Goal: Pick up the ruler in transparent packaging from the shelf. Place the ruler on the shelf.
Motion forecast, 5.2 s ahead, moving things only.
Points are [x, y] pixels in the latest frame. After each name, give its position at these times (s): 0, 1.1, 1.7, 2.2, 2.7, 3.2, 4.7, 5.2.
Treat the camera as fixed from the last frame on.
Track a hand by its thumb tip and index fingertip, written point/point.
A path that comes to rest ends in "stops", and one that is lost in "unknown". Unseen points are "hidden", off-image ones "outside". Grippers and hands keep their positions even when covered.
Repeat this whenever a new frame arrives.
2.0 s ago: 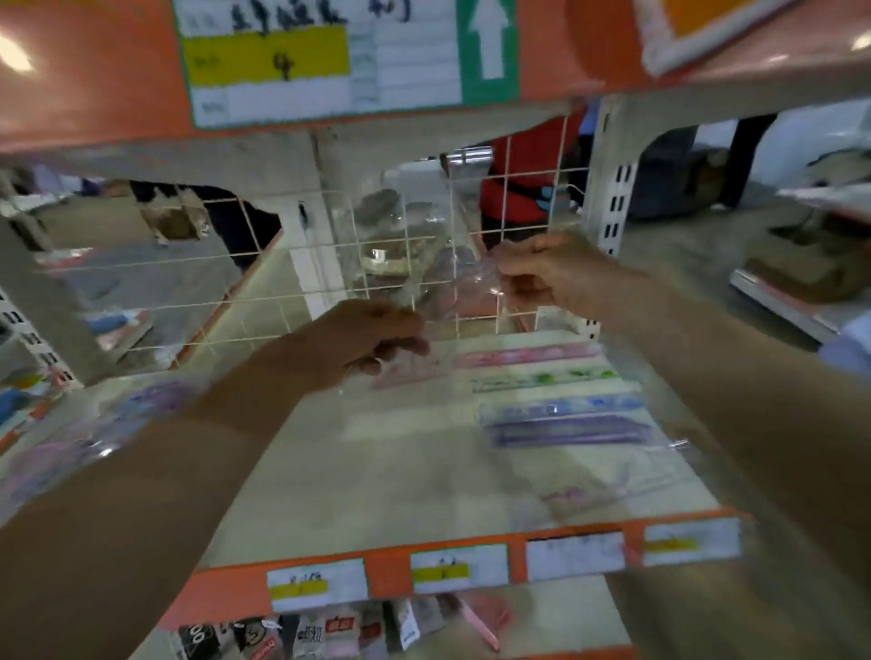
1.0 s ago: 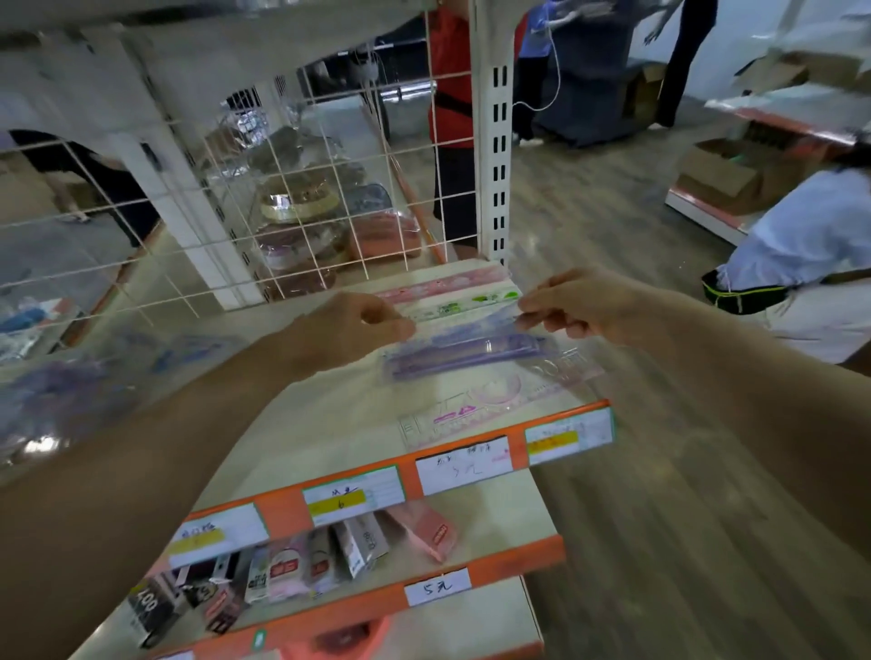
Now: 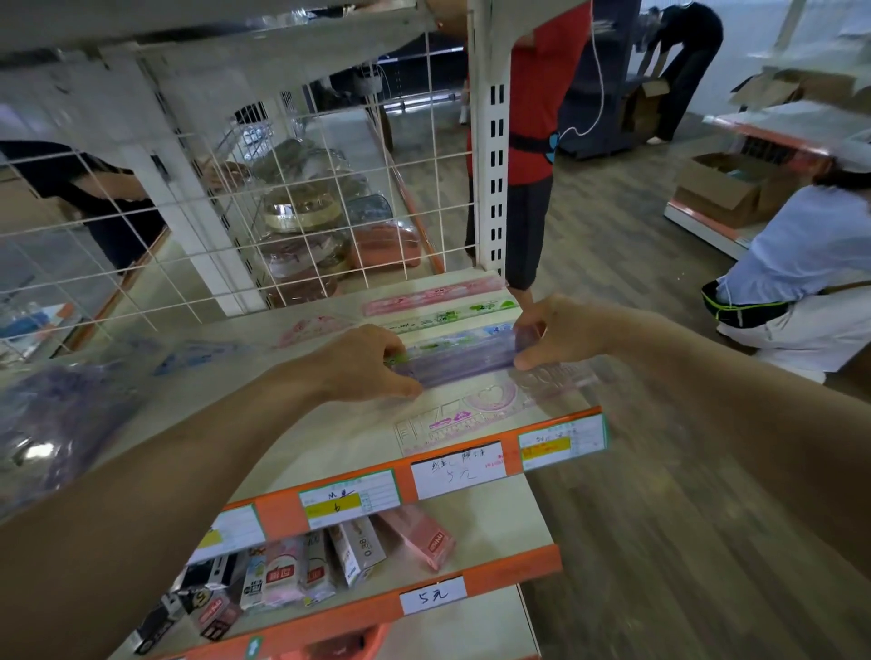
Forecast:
left hand: [427, 382]/[408, 370] [388, 316]/[391, 296] [326, 297]/[328, 283] [18, 386]/[25, 370] outside outside outside outside
right hand: [514, 359]/[511, 336] [515, 278]/[510, 277] [392, 255]/[385, 265] [149, 330]/[169, 343] [66, 406]/[108, 371] [19, 430]/[59, 386] outside/[21, 528] outside/[13, 528]

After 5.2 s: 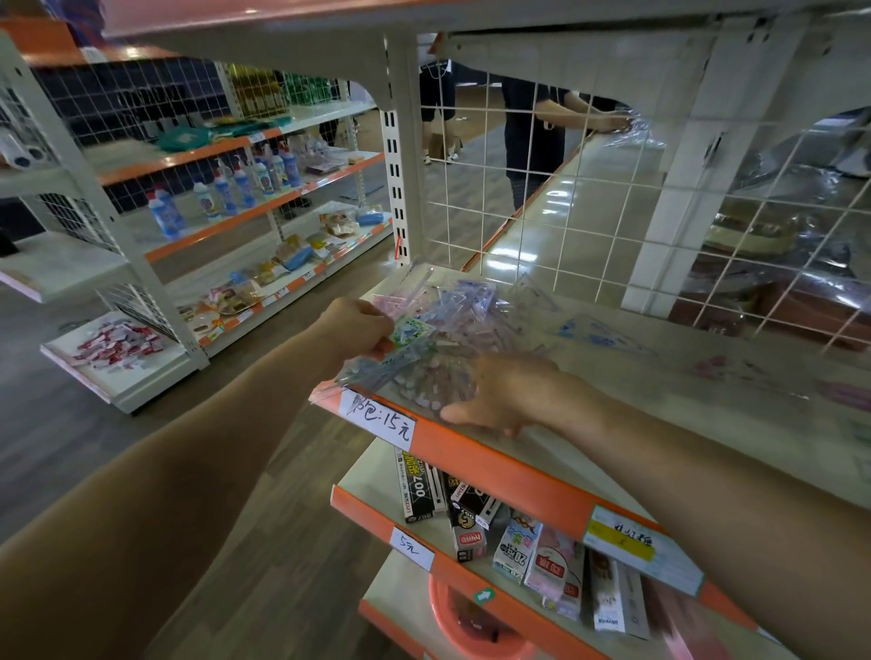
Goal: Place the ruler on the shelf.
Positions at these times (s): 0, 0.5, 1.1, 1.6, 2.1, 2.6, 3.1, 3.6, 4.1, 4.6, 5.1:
blue patterned ruler in clear sleeve: hidden hidden hidden hidden [446, 312] [463, 306] [495, 268] [621, 249] outside outside outside
green patterned set square in clear sleeve: [406, 335] [400, 337] [396, 337] [391, 344] [399, 347] [414, 369] stops
left hand: [390, 324]/[390, 328] [378, 331]/[384, 331] [369, 327]/[374, 330] [367, 311]/[375, 314] [375, 318]/[380, 323] [392, 309]/[398, 313] [422, 283]/[434, 285] [524, 264]/[541, 268] [768, 312]/[772, 315] outside outside
right hand: [442, 410]/[480, 414] [457, 400]/[487, 421] [442, 376]/[473, 382] [425, 329]/[423, 319] [472, 319]/[462, 315] [502, 301]/[481, 291] [548, 213]/[537, 196] [709, 196]/[701, 178] outside outside outside

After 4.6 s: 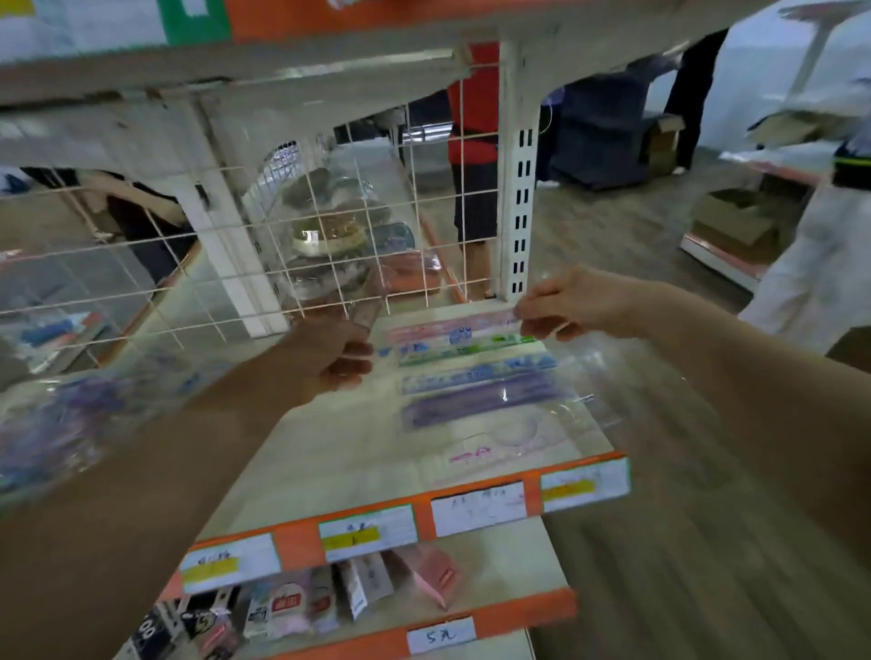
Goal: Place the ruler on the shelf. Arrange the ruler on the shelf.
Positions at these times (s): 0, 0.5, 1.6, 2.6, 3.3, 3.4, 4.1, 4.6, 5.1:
blue patterned ruler in clear sleeve: [449, 336] [474, 374] [479, 374] hidden hidden hidden hidden hidden hidden
left hand: [369, 337]/[370, 335] [388, 336]/[398, 346] [438, 407]/[442, 377] [9, 455]/[11, 433] outside outside outside outside outside
right hand: [516, 310]/[514, 320] [539, 346]/[547, 354] [538, 355]/[546, 366] [160, 388]/[176, 403] [125, 388]/[129, 377] [106, 401]/[133, 383] [45, 427]/[63, 432] [36, 426]/[57, 427] outside

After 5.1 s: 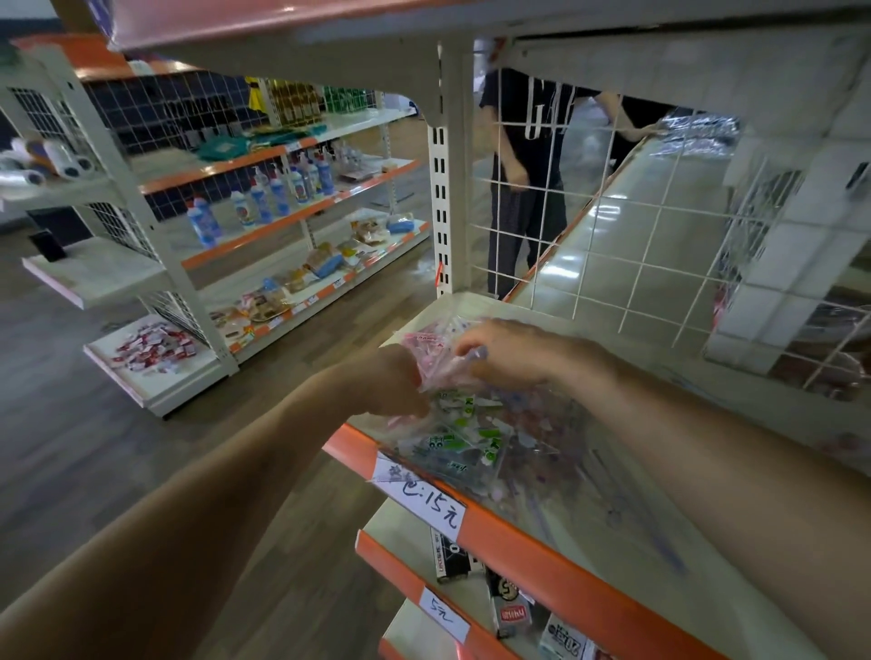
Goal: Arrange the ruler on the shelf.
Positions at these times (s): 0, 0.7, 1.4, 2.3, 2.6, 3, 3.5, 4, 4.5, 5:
pink set square in clear sleeve: [429, 351] [446, 351] [426, 345] stops
green patterned set square in clear sleeve: [463, 429] [463, 429] [463, 429] [453, 425] [451, 380] [471, 348] hidden hidden hidden hidden
left hand: [421, 404]/[413, 393] [412, 356]/[413, 367] [400, 386]/[394, 388] [418, 375]/[420, 382] [406, 344]/[398, 371] [428, 381]/[404, 373] [457, 435]/[437, 410] [468, 429]/[450, 406] [468, 416]/[458, 407] [503, 414]/[498, 416]
right hand: [476, 359]/[447, 348] [506, 329]/[501, 315] [463, 403]/[447, 369] [498, 460]/[453, 410] [494, 360]/[509, 384] [518, 336]/[533, 356] [552, 415]/[560, 392] [531, 502]/[554, 485] [536, 512]/[586, 507] [582, 520]/[616, 527]

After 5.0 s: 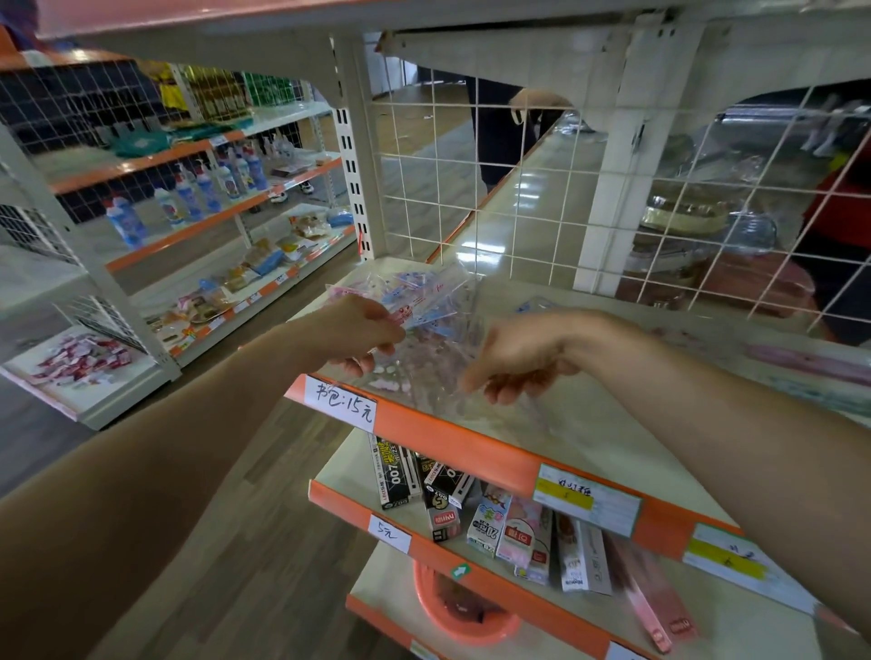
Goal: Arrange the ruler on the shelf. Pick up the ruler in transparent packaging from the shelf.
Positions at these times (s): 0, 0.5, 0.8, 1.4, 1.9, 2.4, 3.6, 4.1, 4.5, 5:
pink patterned ruler in clear sleeve: hidden hidden hidden [461, 360] [468, 355] [529, 283] [809, 367] [802, 371] [811, 374] outside
left hand: [401, 330]/[401, 335] [397, 319]/[395, 314] [352, 340]/[352, 331] [352, 321]/[354, 318] [362, 305]/[367, 309] [491, 295]/[493, 303] [805, 352]/[792, 321] [780, 364]/[782, 343] unknown
right hand: [456, 390]/[477, 388] [461, 309]/[470, 318] [489, 390]/[508, 385] [448, 331]/[446, 342] [461, 342]/[469, 348] [595, 251]/[589, 250] outside outside outside [869, 334]/[836, 310]

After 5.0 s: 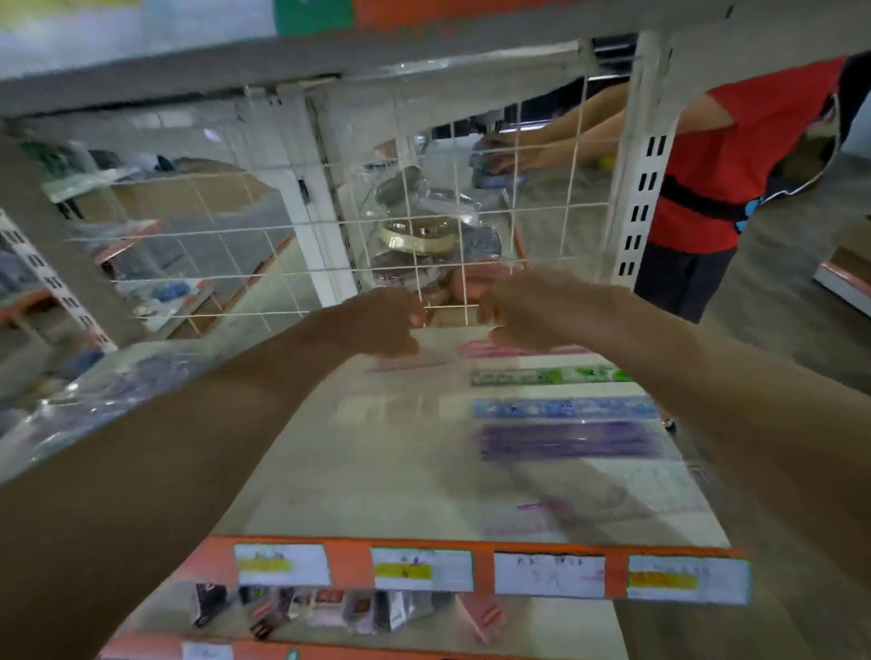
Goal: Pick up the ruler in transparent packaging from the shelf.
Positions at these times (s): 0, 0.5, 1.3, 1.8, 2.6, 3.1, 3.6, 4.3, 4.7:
clear protractor with blue pattern: hidden hidden [111, 389] [119, 375] [265, 321] [268, 304] [286, 331] [359, 321] [402, 377]
left hand: [416, 339]/[422, 313] [192, 376]/[203, 349] [64, 417]/[91, 396] [66, 366]/[81, 376] [237, 342]/[251, 351] [234, 324]/[242, 311] [256, 340]/[268, 327] [328, 339]/[339, 322] [368, 394]/[376, 378]
right hand: [487, 328]/[474, 311] [293, 377]/[286, 362] [141, 416]/[126, 397] [163, 364]/[177, 379] [315, 277]/[308, 270] [300, 309]/[304, 287] [310, 334]/[317, 327] [384, 329]/[390, 321] [433, 392]/[435, 383]

